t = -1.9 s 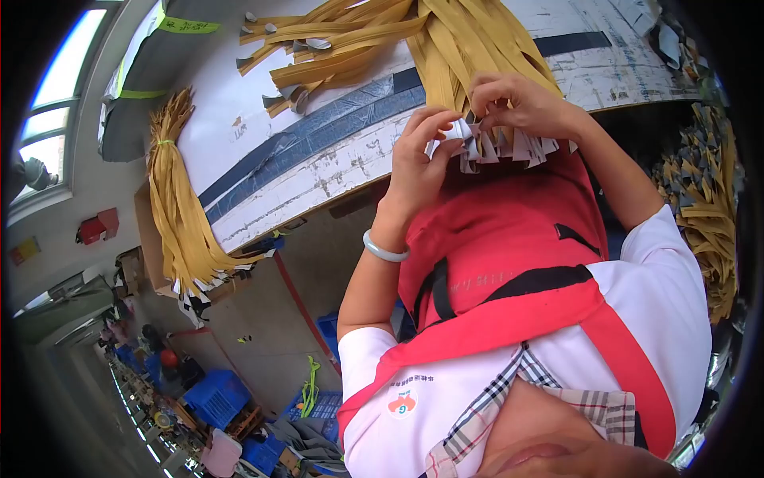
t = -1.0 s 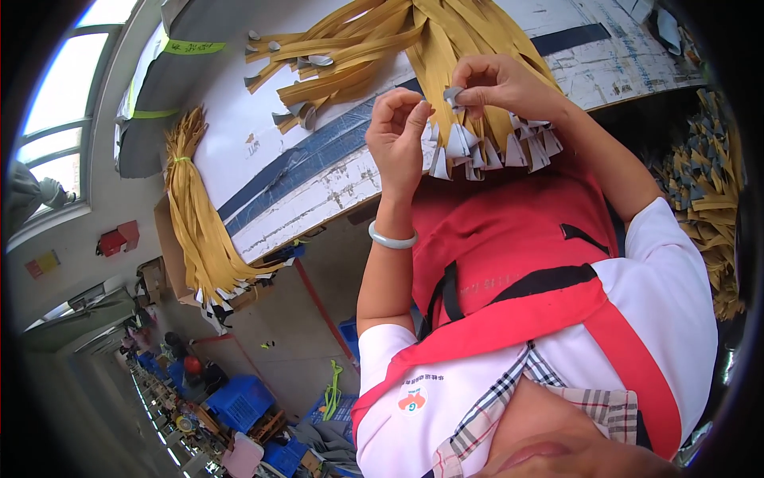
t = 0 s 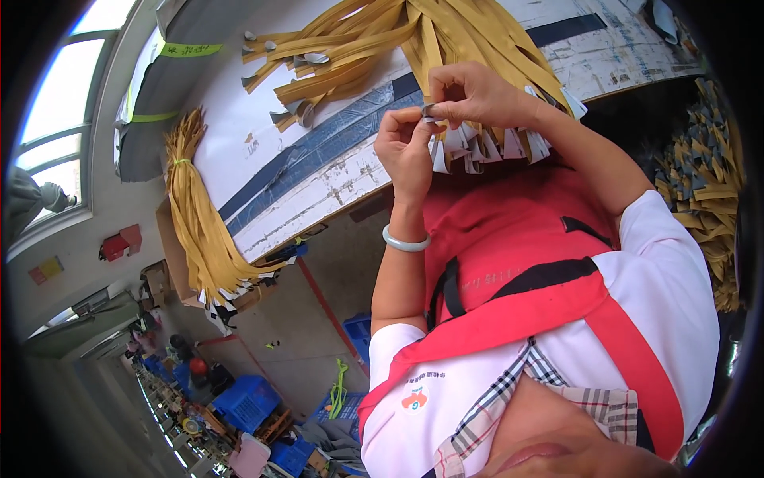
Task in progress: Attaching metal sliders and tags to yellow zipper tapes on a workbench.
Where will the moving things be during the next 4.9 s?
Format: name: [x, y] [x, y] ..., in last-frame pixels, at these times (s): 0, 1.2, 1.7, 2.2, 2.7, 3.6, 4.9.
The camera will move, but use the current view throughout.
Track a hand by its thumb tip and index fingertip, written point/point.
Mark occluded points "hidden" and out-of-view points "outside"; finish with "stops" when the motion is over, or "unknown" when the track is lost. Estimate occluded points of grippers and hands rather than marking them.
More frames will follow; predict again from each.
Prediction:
yellow zipper tape with grey end tab: [430, 60] [425, 69] [351, 64] hidden hidden hidden hidden
yellow zipper tape with grey end tab: hidden hidden hidden [432, 75] [427, 50] [405, 64] hidden
left hand: [429, 115]/[423, 114] [416, 120]/[412, 119] [321, 132]/[315, 125] [446, 145]/[443, 132] [434, 120]/[432, 114] [407, 118]/[403, 116] [434, 149]/[431, 146]
right hand: [433, 114]/[445, 108] [432, 89]/[440, 97] [472, 88]/[480, 91] [454, 136]/[454, 126] [444, 121]/[448, 113] [432, 88]/[440, 97] [448, 159]/[444, 146]

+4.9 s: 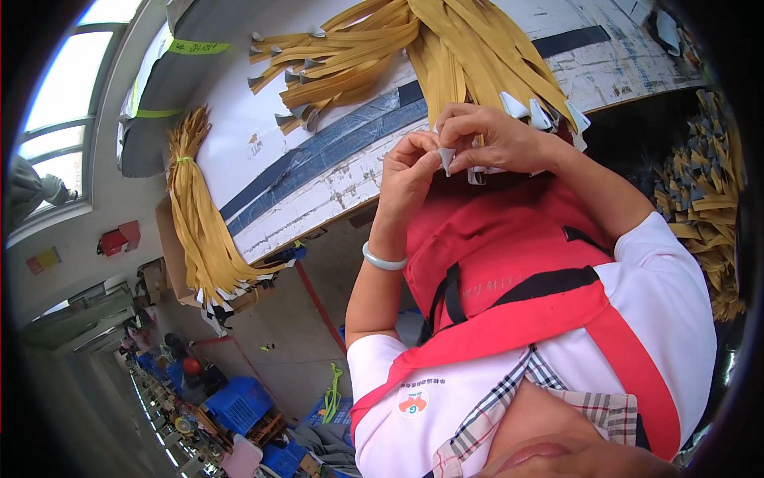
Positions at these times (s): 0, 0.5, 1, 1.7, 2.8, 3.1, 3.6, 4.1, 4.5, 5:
yellow zipper tape with grey end tab: hidden hidden hidden hidden [452, 72] [451, 68] [433, 75] [448, 76] [354, 57] hidden
left hand: [440, 156]/[436, 152] [447, 148]/[442, 141] [432, 143]/[428, 127] [359, 136]/[357, 133] [457, 138]/[452, 128] [459, 143]/[451, 126] [434, 123]/[427, 106] [462, 143]/[455, 137] [269, 140]/[272, 130] [425, 122]/[423, 113]
right hand: [453, 166]/[449, 153] [446, 149]/[460, 144] [452, 129]/[453, 132] [483, 117]/[492, 119] [471, 140]/[467, 132] [470, 138]/[470, 132] [450, 124]/[457, 117] [461, 127]/[466, 128] [487, 80]/[492, 84] [451, 98]/[456, 90]

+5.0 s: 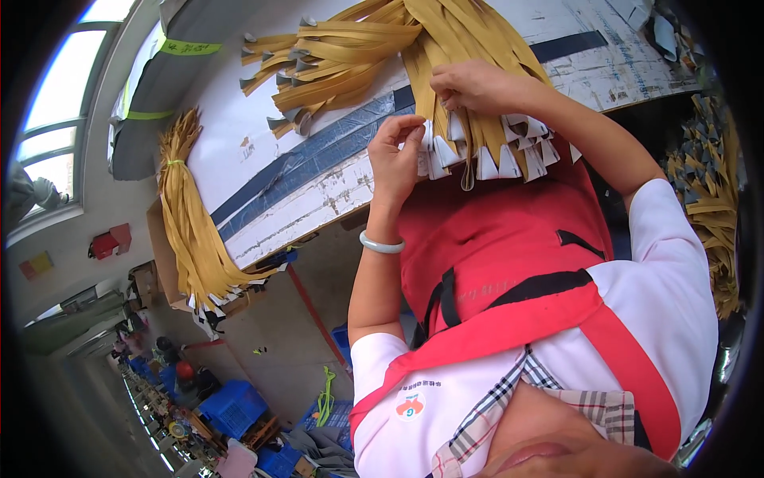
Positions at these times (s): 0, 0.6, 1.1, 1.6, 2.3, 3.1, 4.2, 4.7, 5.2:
yellow zipper tape with grey end tab: [433, 54] [428, 37] [428, 37] [422, 41] [406, 36] [385, 26] stops
yellow zipper tape with grey end tab: hidden hidden hidden hidden hidden hidden [456, 76] [432, 76] [419, 78]
left hand: [420, 127]/[418, 118] [436, 78]/[425, 66] [433, 79]/[429, 74] [432, 77]/[429, 79] [371, 61]/[372, 70] [456, 176]/[460, 168] [469, 175]/[460, 162] [439, 145]/[431, 139] [424, 162]/[419, 165]
right hand: [446, 103]/[451, 95] [432, 65]/[439, 71] [441, 73]/[445, 74] [432, 62]/[441, 58] [439, 39]/[448, 49] [514, 167]/[509, 160] [474, 168]/[479, 157] [459, 137]/[462, 134] [469, 130]/[477, 137]

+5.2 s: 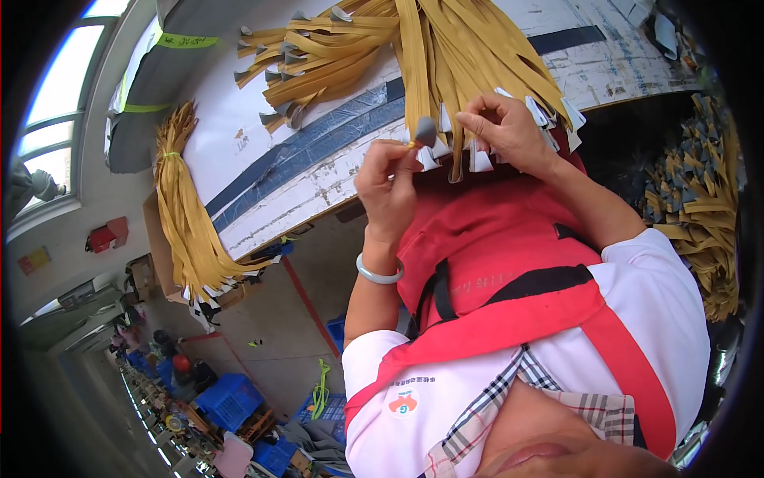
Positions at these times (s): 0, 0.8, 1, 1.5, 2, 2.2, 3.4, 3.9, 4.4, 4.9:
yellow zipper tape with grey end tab: [412, 69] [301, 27] [301, 27] [301, 27] [301, 27] [301, 27] hidden hidden hidden hidden
yellow zipper tape with grey end tab: hidden [417, 63] [417, 47] [421, 35] [411, 50] [413, 48] hidden hidden hidden hidden
left hand: [414, 152]/[410, 155] [417, 135]/[411, 126] [412, 118]/[407, 109] [419, 105]/[410, 93] [417, 105]/[409, 99] [402, 98]/[402, 95] [429, 149]/[431, 143] [410, 126]/[404, 119] [416, 127]/[410, 118] [410, 119]/[408, 109]
right hand: [460, 120]/[469, 128] [421, 124]/[423, 115] [418, 116]/[425, 109] [417, 98]/[423, 99] [423, 104]/[427, 101] [419, 97]/[423, 93] [441, 111]/[450, 115] [422, 122]/[420, 115] [420, 123]/[428, 118] [423, 110]/[422, 106]

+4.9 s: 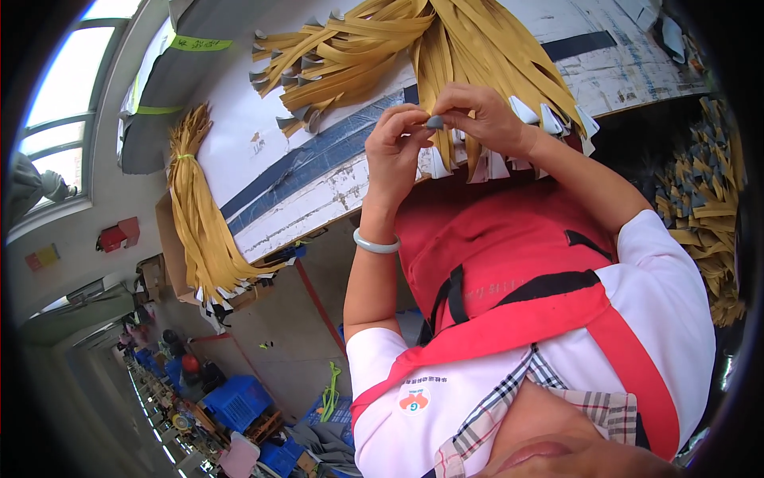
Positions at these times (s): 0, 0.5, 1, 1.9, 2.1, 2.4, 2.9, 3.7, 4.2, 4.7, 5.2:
yellow zipper tape with grey end tab: [426, 69] [376, 71] hidden hidden hidden hidden hidden hidden hidden hidden hidden
yellow zipper tape with grey end tab: hidden hidden [411, 91] [426, 76] [427, 76] [427, 81] hidden hidden hidden hidden hidden
yellow zipper tape with grey end tab: hidden hidden hidden hidden hidden hidden hidden [424, 63] [434, 61] [430, 74] [439, 71]
left hand: [428, 126]/[426, 116] [346, 118]/[335, 116] [433, 173]/[429, 164] [431, 139]/[423, 133] [421, 130]/[419, 116] [425, 141]/[422, 138] [389, 147]/[385, 127] [429, 142]/[423, 137] [426, 135]/[424, 128] [424, 128]/[418, 130] [438, 135]/[436, 133]
right hand: [441, 118]/[440, 114] [450, 75]/[458, 83] [447, 145]/[453, 145] [436, 138]/[442, 132] [433, 130]/[439, 123] [437, 122]/[439, 126] [449, 113]/[459, 123] [440, 137]/[435, 129] [436, 139]/[438, 133] [439, 129]/[446, 124] [448, 110]/[454, 118]

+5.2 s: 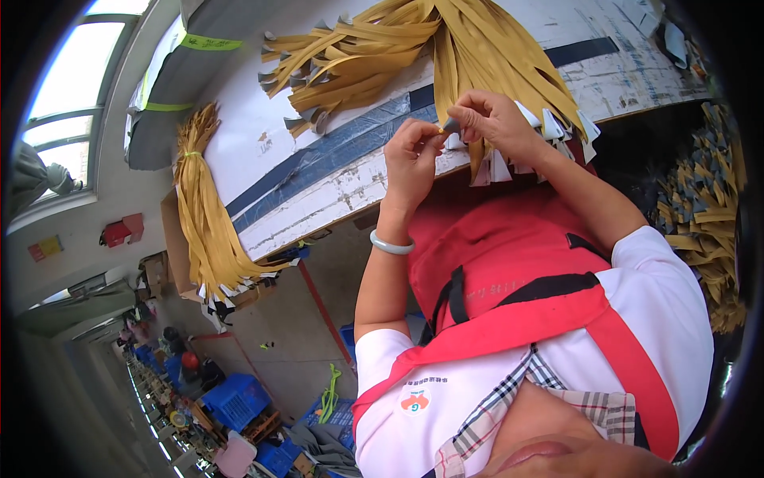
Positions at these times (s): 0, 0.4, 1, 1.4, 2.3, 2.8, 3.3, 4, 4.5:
yellow zipper tape with grey end tab: [444, 74] [367, 73] hidden hidden hidden hidden hidden hidden hidden
yellow zipper tape with grey end tab: hidden [449, 82] [447, 78] [439, 77] [445, 53] [448, 53] [449, 55] [385, 65] [373, 70]
left hand: [442, 136]/[441, 135] [315, 129]/[306, 125] [453, 145]/[459, 126] [448, 144]/[451, 131] [433, 107]/[438, 109] [441, 115]/[437, 104] [440, 110]/[439, 100] [341, 113]/[341, 117] [483, 189]/[478, 175]
right hand: [453, 112]/[458, 120] [468, 76]/[476, 85] [462, 124]/[470, 125] [462, 123]/[466, 122] [448, 117]/[450, 107] [449, 111]/[455, 106] [459, 91]/[463, 89] [487, 65]/[494, 72] [470, 176]/[472, 169]

